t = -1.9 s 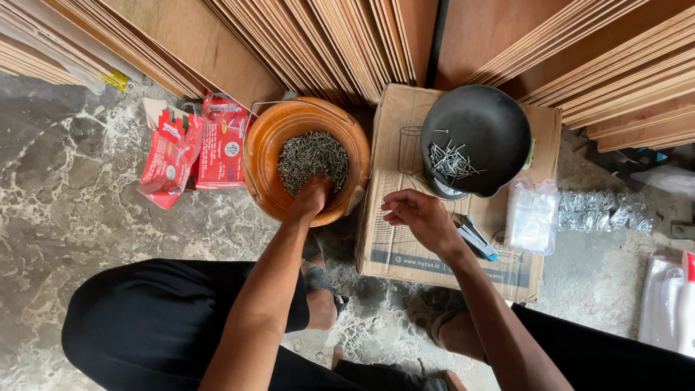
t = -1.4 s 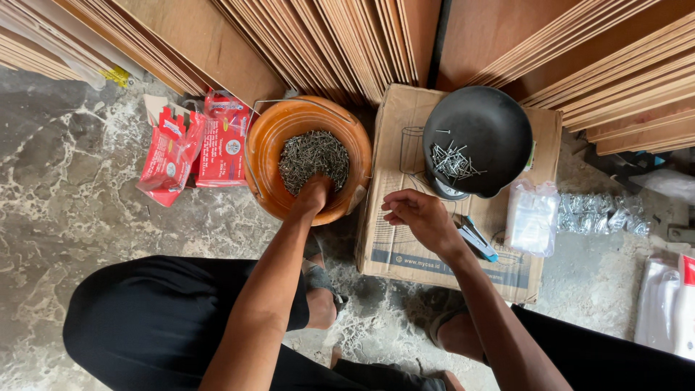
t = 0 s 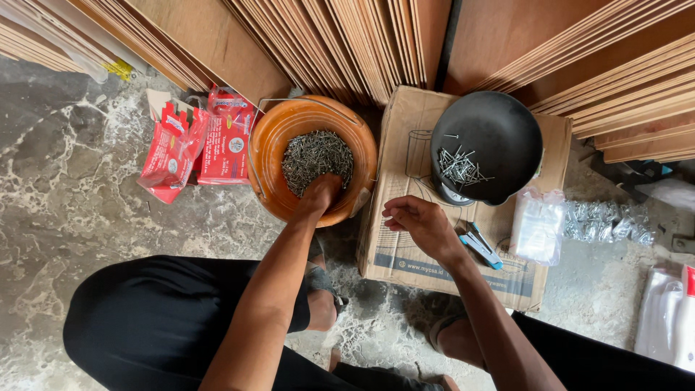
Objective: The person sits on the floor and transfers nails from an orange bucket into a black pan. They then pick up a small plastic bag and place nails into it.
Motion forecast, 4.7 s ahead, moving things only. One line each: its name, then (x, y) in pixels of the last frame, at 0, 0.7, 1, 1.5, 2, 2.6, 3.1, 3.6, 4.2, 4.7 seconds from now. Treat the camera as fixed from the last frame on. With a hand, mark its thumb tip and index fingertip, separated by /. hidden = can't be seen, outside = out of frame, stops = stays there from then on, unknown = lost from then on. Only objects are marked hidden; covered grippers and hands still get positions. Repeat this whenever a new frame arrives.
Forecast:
small bunch of nails: hidden (318, 164) (329, 146) (366, 126) (451, 161) hidden hidden hidden hidden hidden
small bunch of nails: hidden hidden hidden hidden hidden hidden hidden hidden (335, 157) (474, 169)
left hand: (339, 195)/(338, 198) (327, 174)/(330, 173) (341, 154)/(344, 155) (374, 131)/(378, 128) (445, 155)/(454, 139) (323, 192)/(327, 185) (331, 195)/(335, 186) (335, 195)/(336, 185) (342, 163)/(344, 165) (468, 168)/(473, 168)
right hand: (395, 212)/(385, 206) (400, 216)/(391, 210) (404, 216)/(393, 209) (412, 206)/(402, 197) (481, 164)/(473, 154) (416, 198)/(404, 186) (396, 214)/(382, 207) (395, 212)/(383, 205) (404, 214)/(391, 207) (490, 157)/(464, 168)

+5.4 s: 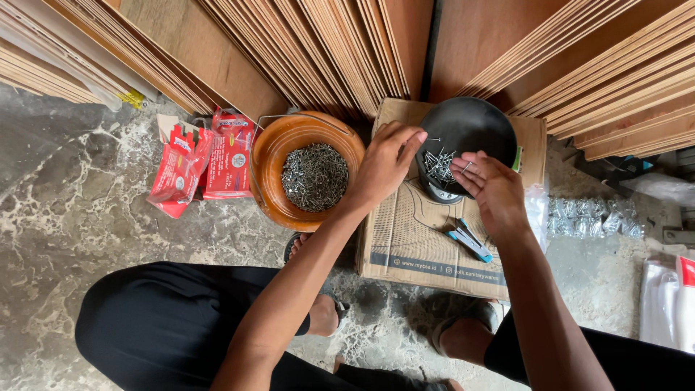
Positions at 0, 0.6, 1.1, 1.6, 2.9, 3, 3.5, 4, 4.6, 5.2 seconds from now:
small clear plastic bag: hidden hidden hidden (547, 217) (518, 223) (511, 229) (480, 230) (472, 234) (478, 241) (471, 241)
left hand: (423, 137)/(425, 134) (449, 137)/(456, 131) (521, 223)/(527, 218) (533, 237)/(539, 214) (510, 229)/(512, 232) (496, 228)/(492, 234) (472, 229)/(469, 219) (461, 233)/(461, 230) (489, 254)/(470, 236) (455, 246)/(460, 232)
right hand: (478, 157)/(464, 155) (403, 189)/(400, 179) (533, 212)/(529, 207) (546, 226)/(542, 222) (514, 217)/(512, 217) (526, 208)/(512, 203) (493, 230)/(491, 225) (484, 239)/(480, 235) (481, 249)/(483, 243) (472, 244)/(466, 240)

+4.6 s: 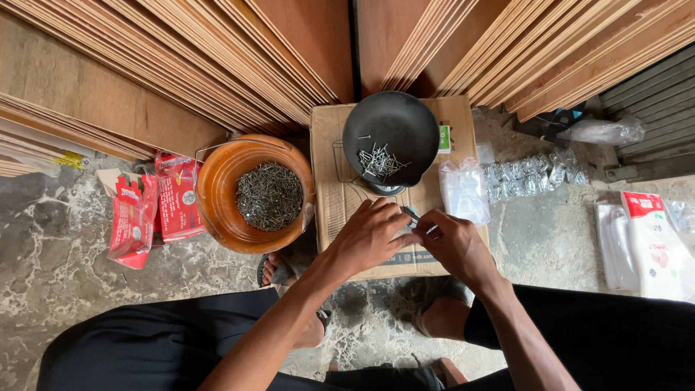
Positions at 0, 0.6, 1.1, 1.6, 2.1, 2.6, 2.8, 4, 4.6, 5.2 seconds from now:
small clear plastic bag: (412, 230) (407, 231) (396, 224) (399, 218) (406, 222) (402, 223) (401, 225) (389, 227) (400, 226) (398, 223)
left hand: (421, 240)/(405, 226) (394, 239)/(397, 225) (385, 230)/(381, 223) (394, 220)/(397, 219) (406, 227)/(396, 223) (394, 231)/(396, 228) (389, 232)/(390, 230) (378, 234)/(378, 233) (395, 241)/(397, 234) (383, 228)/(381, 231)
right hand: (416, 237)/(417, 230) (409, 234)/(403, 230) (403, 229)/(412, 235) (413, 226)/(405, 224) (421, 220)/(417, 223) (407, 224)/(410, 235) (409, 227)/(424, 218) (398, 234)/(396, 228) (410, 228)/(403, 224) (406, 236)/(401, 223)

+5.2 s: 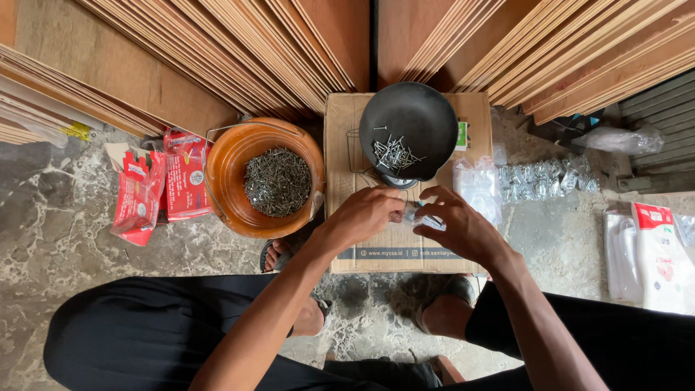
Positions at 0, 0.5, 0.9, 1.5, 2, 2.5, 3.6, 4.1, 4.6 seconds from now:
small clear plastic bag: (412, 217) (406, 216) (402, 214) (398, 210) (394, 206) (395, 200) (401, 206) (399, 205) (395, 202)
left hand: (395, 221)/(393, 224) (391, 214)/(390, 218) (386, 215)/(388, 217) (380, 207)/(385, 209) (372, 204)/(378, 206) (378, 199)/(386, 199) (381, 204)/(386, 207) (379, 203)/(383, 207) (375, 200)/(382, 200)
right hand: (419, 230)/(415, 217) (418, 173)/(413, 164) (393, 167)/(391, 160) (405, 161)/(405, 157) (406, 162)/(410, 160) (403, 198)/(400, 191) (400, 171)/(398, 158) (398, 162)/(403, 159) (409, 179)/(403, 162)

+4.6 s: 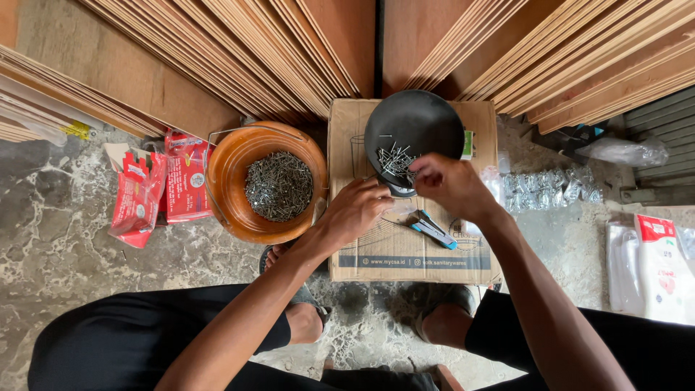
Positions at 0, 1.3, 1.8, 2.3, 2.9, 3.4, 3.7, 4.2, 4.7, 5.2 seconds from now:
left hand: (380, 208)/(388, 208) (395, 223)/(398, 223) (387, 220)/(397, 220) (384, 218)/(392, 219) (386, 217)/(391, 218) (388, 215)/(393, 218) (384, 215)/(391, 217) (384, 215)/(391, 217) (384, 215)/(391, 215) (386, 211)/(400, 211)
right hand: (415, 188)/(410, 171) (408, 170)/(410, 160) (410, 168)/(408, 162) (418, 161)/(417, 162) (415, 168)/(412, 159) (405, 168)/(416, 166) (413, 166)/(421, 161) (415, 169)/(411, 165) (424, 162)/(427, 159) (414, 211)/(413, 207)

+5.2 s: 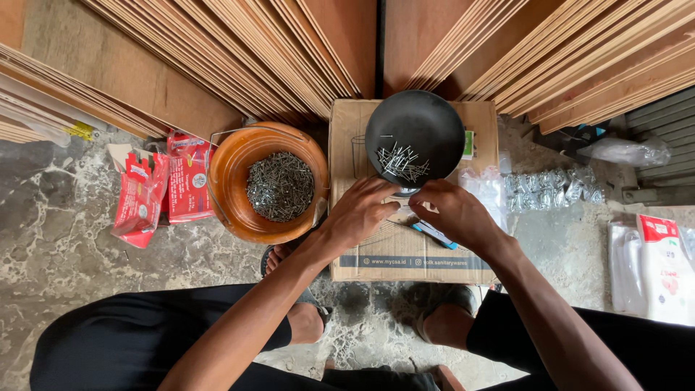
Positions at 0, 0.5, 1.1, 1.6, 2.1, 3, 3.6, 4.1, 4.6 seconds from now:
right hand: (414, 210)/(413, 206) (430, 180)/(426, 179) (412, 172)/(405, 164) (409, 172)/(408, 164) (409, 173)/(412, 169) (414, 173)/(410, 169) (412, 213)/(409, 208) (418, 182)/(422, 178) (405, 173)/(411, 169)

